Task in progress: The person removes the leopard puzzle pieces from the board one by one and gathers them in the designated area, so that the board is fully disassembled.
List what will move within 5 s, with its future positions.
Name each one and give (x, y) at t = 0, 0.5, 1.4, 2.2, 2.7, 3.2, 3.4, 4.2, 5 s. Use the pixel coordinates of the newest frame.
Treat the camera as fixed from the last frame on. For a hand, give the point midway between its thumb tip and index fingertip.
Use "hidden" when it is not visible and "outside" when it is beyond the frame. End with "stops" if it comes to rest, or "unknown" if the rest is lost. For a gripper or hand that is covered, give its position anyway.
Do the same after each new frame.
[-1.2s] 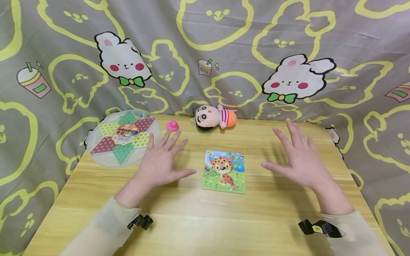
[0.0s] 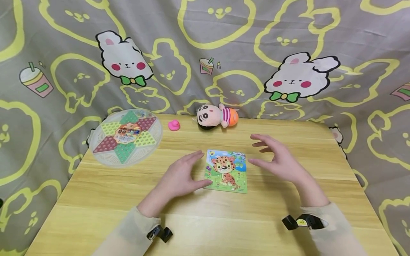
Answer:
left hand: (208, 168) (211, 174) (217, 177) stops
right hand: (251, 149) (242, 149) (231, 153) (223, 154) (218, 156) (216, 156) (214, 157) stops

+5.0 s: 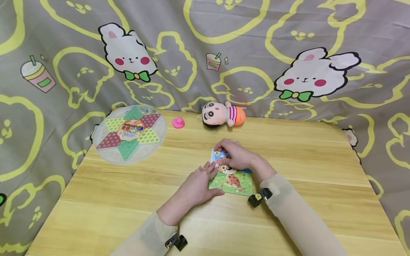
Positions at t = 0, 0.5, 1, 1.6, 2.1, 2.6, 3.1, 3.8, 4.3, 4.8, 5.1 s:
puzzle piece with sun and leopard ear: (219, 155) (220, 155) (221, 155) (220, 156) (220, 155) (221, 155) (230, 155) (253, 157) (269, 159) stops
right hand: (216, 157) (216, 158) (216, 157) (217, 157) (218, 158) (221, 157) (231, 157) (256, 159) (272, 161) stops

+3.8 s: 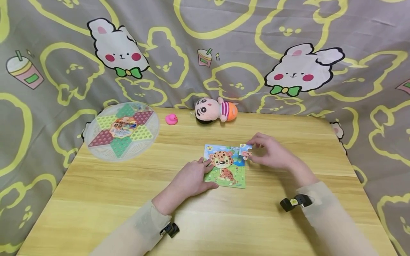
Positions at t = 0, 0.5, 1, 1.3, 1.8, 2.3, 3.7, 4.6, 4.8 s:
puzzle piece with sun and leopard ear: (245, 151) (260, 153) (261, 154) (260, 154) (261, 150) stops
left hand: (217, 176) (216, 176) (216, 176) (216, 176) (217, 176) (226, 176) (230, 179) stops
right hand: (248, 153) (264, 155) (264, 156) (262, 156) (250, 151) (228, 150) (220, 155) stops

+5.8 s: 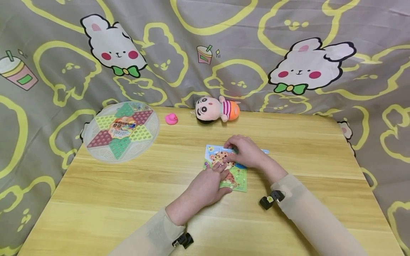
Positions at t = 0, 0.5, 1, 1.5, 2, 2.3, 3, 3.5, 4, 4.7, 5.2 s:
puzzle piece with leopard forehead: (226, 154) (225, 153) (226, 154) (226, 154) (231, 153) (238, 152) (273, 150) (286, 155) (286, 156) (288, 155) (289, 155)
right hand: (224, 155) (225, 155) (227, 155) (227, 155) (232, 154) (240, 154) (276, 152) (290, 157) (291, 158) (254, 150) (235, 157)

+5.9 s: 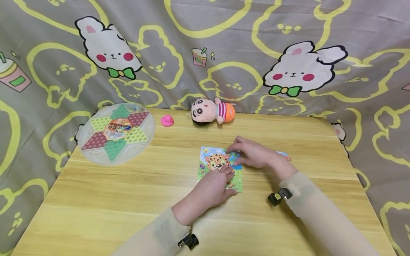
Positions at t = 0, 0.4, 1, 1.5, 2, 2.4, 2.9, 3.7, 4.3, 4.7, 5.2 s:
blue-green puzzle piece with tree: (234, 156) (234, 156) (234, 156) (235, 156) (235, 156) (234, 156) (234, 156) (241, 156) (274, 154) (290, 155) (301, 157)
right hand: (230, 159) (230, 159) (230, 160) (232, 158) (233, 159) (233, 159) (234, 158) (243, 158) (276, 157) (294, 156) (304, 157)

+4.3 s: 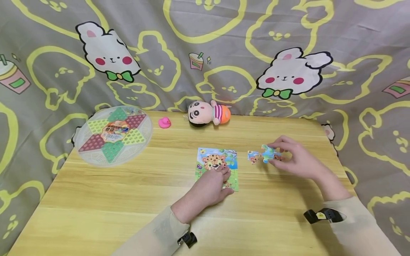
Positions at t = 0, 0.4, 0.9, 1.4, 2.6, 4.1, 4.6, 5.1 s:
blue-green puzzle piece with tree: (268, 153) (283, 153) (293, 156) (298, 161) hidden (296, 162) stops
left hand: (233, 182) (233, 182) (233, 182) (232, 182) (212, 177) (205, 181) stops
right hand: (270, 156) (286, 154) (296, 156) (301, 161) (256, 161) (205, 166) stops

